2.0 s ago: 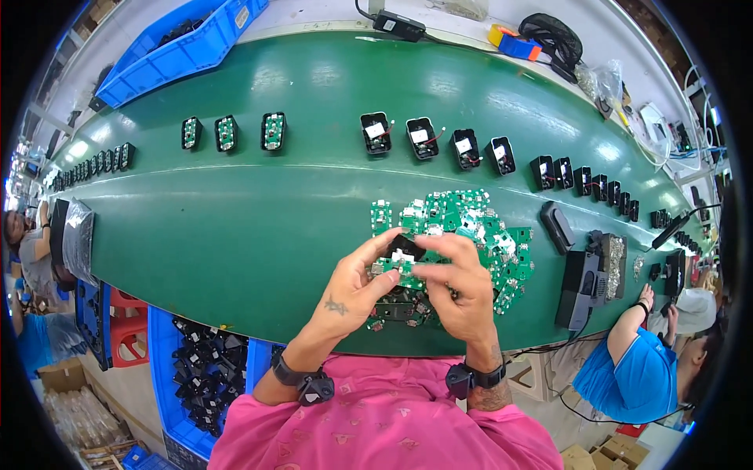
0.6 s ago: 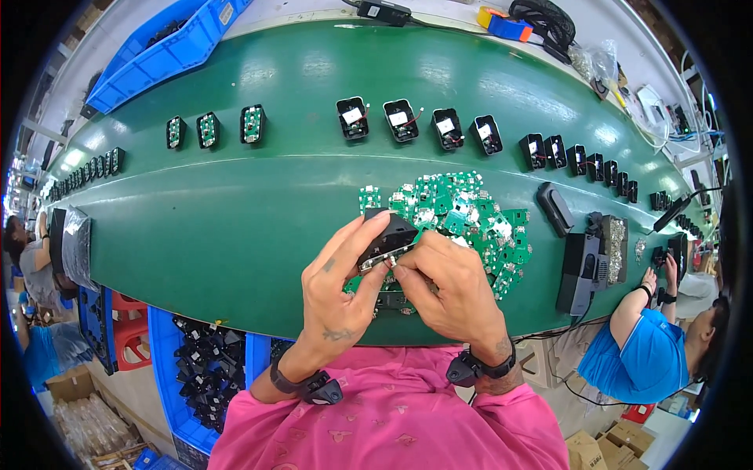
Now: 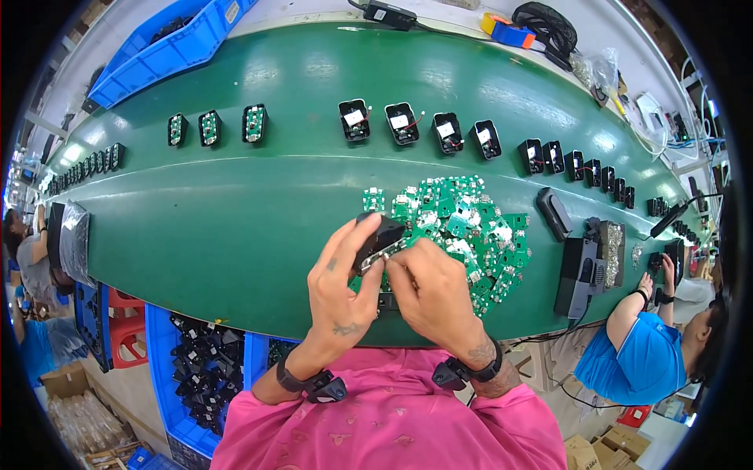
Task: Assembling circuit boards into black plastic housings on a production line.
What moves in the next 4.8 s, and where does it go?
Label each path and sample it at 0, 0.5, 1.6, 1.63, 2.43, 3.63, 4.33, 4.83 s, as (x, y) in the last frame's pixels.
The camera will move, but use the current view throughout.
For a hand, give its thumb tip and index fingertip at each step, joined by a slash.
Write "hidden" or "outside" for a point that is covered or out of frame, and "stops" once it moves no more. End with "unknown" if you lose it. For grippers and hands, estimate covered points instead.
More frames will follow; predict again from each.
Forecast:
black plastic housing: (379, 236) (382, 247) (375, 240) (375, 241) (361, 209) (298, 111) stops
green circuit board: (381, 256) (386, 263) (375, 243) (375, 243) (362, 207) (298, 110) stops
black plastic housing: (354, 120) (354, 120) (354, 120) (354, 120) (354, 120) (369, 198) (401, 220) (423, 226)
left hand: (373, 259)/(369, 214) (379, 275)/(380, 219) (368, 255)/(367, 213) (368, 251)/(367, 212) (345, 203)/(346, 190) (382, 216)/(387, 213) (401, 246)/(414, 233) (414, 249)/(404, 204)
right hand: (392, 268)/(396, 265) (396, 268)/(400, 260) (390, 243)/(401, 248) (392, 241)/(399, 242) (364, 220)/(373, 188) (437, 223)/(442, 209) (432, 232)/(432, 224) (425, 248)/(433, 232)

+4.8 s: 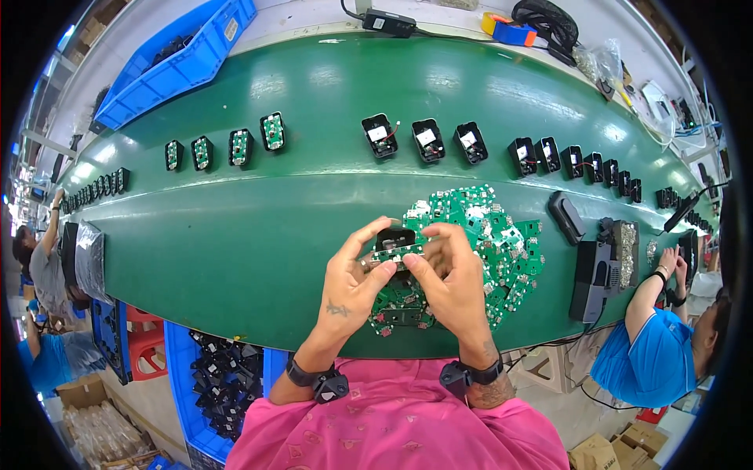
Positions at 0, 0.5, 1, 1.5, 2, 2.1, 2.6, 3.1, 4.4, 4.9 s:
black plastic housing: (395, 243) (406, 239) (415, 242) (417, 246) (418, 248) (416, 248) (409, 241) (418, 250) (425, 246) (393, 212)
green circuit board: (398, 251) (404, 252) (415, 266) (414, 270) (418, 273) (416, 272) (414, 249) (435, 269) (425, 248) (395, 213)
left hand: (395, 265)/(384, 218) (407, 263)/(399, 225) (401, 273)/(410, 243) (408, 277)/(411, 240) (412, 275)/(415, 249) (412, 275)/(417, 250) (410, 258)/(394, 219) (415, 279)/(421, 238) (408, 250)/(405, 232) (371, 206)/(368, 185)
right hand: (408, 262)/(417, 245) (418, 265)/(419, 258) (425, 282)/(432, 282) (431, 284)/(438, 284) (434, 283)/(440, 283) (431, 281)/(437, 283) (437, 251)/(445, 253) (438, 266)/(437, 276) (421, 249)/(416, 220) (443, 238)/(443, 210)

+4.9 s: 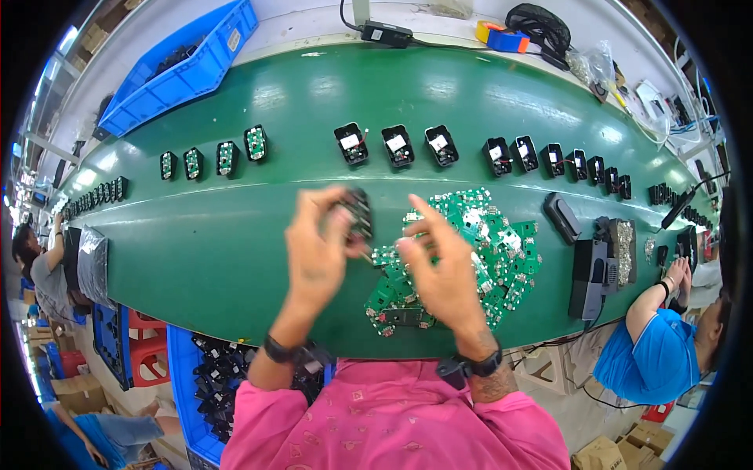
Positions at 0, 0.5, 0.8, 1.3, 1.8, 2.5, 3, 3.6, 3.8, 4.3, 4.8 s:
black plastic housing: (354, 215) (283, 148) stops
green circuit board: (356, 216) (283, 147) stops
black plastic housing: (351, 143) (351, 143) (343, 145) (381, 241) (399, 251) (417, 251) (428, 247) (434, 254) (432, 254) (422, 249) (422, 257)
green circuit board: hidden hidden hidden (441, 230) (433, 260) (427, 261) (428, 267) (439, 274) (437, 275) (428, 266) (428, 280)
left hand: (340, 210)/(337, 191) (348, 162)/(324, 119) (364, 162)/(351, 126) (393, 256)/(396, 251) (407, 270)/(409, 267) (418, 276)/(404, 229) (425, 274)/(410, 225) (413, 284)/(423, 235) (412, 283)/(426, 235) (406, 272)/(410, 230) (424, 288)/(415, 233)
right hand: (410, 239)/(409, 212) (419, 238)/(419, 212) (414, 237)/(413, 217) (456, 231)/(440, 211) (431, 260)/(428, 244) (425, 273)/(426, 261) (440, 276)/(437, 273) (435, 292)/(441, 288) (435, 291)/(440, 289) (423, 283)/(427, 279) (442, 280)/(446, 276)

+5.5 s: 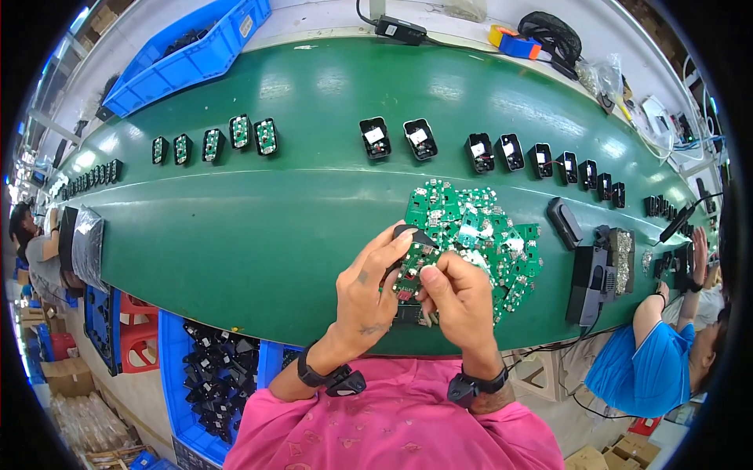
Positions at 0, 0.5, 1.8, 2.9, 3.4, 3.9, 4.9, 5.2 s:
black plastic housing: (409, 248) (409, 253) (333, 177) (309, 135) stops
green circuit board: (415, 270) (408, 258) (333, 177) (309, 134) stops
black plastic housing: (374, 137) (374, 137) (374, 137) (403, 246) (413, 238) (441, 241) (469, 258) (470, 260)
green circuit board: hidden hidden hidden (431, 222) (421, 233) (430, 246) (449, 279) (452, 281)
left hand: (395, 268)/(405, 235) (397, 274)/(405, 236) (320, 170)/(322, 157) (416, 251)/(394, 260) (427, 245)/(396, 228) (427, 259)/(422, 217) (429, 286)/(445, 238) (432, 289)/(455, 244)
right hand: (422, 268)/(426, 288) (413, 262)/(424, 275) (430, 239)/(435, 215) (433, 239)/(435, 215) (439, 248)/(436, 232) (448, 262)/(444, 243) (452, 291)/(454, 292) (451, 293)/(455, 294)

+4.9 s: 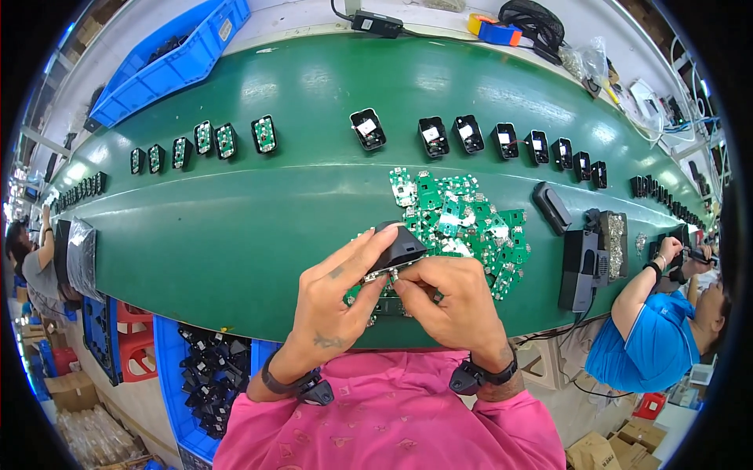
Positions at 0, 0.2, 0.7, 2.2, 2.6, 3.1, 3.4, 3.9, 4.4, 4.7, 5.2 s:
black plastic housing: (399, 246) (400, 248) (384, 234) (420, 241) (427, 246) (382, 199) (314, 135) stops
green circuit board: (393, 270) (397, 272) (386, 251) (420, 245) (429, 248) (386, 198) (314, 133) stops
black plastic housing: (367, 129) (367, 129) (367, 129) (367, 129) (367, 129) (367, 129) (367, 129) (399, 154) (417, 212) (429, 227) (424, 233)
green circuit board: hidden hidden hidden hidden hidden hidden hidden (424, 203) (434, 235) (454, 235) (437, 248)
left hand: (379, 279)/(389, 227) (382, 282)/(398, 233) (381, 269)/(379, 219) (409, 253)/(410, 222) (411, 250)/(410, 229) (353, 190)/(353, 175) (309, 128)/(298, 112) (395, 180)/(388, 130) (417, 246)/(421, 221) (423, 241)/(430, 232) (413, 255)/(431, 237)
right hand: (403, 283)/(405, 284) (403, 285)/(408, 287) (418, 262)/(420, 262) (421, 253)/(433, 271) (421, 250)/(422, 218) (390, 217)/(399, 187) (416, 198)/(424, 181) (424, 220)/(418, 167) (434, 253)/(430, 208) (455, 236)/(457, 203) (447, 240)/(449, 221)

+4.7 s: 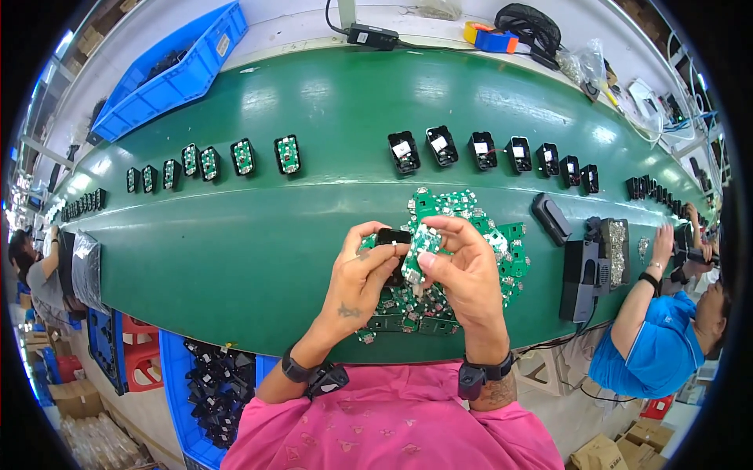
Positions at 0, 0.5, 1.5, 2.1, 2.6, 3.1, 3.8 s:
black plastic housing: (392, 247) (389, 253) (402, 259) (400, 255) (405, 252) (409, 259) (427, 252)
green circuit board: (421, 254) (405, 267) (399, 259) (397, 268) (403, 273) (404, 277) (428, 269)
left hand: (392, 260)/(401, 250) (385, 273)/(401, 255) (398, 280)/(398, 232) (404, 274)/(393, 232) (393, 279)/(375, 226) (396, 282)/(393, 237) (415, 283)/(427, 236)
right hand: (421, 255)/(426, 220) (414, 259)/(418, 238) (414, 270)/(427, 252) (413, 277)/(410, 266) (418, 286)/(422, 284) (414, 283)/(417, 281) (439, 269)/(439, 276)

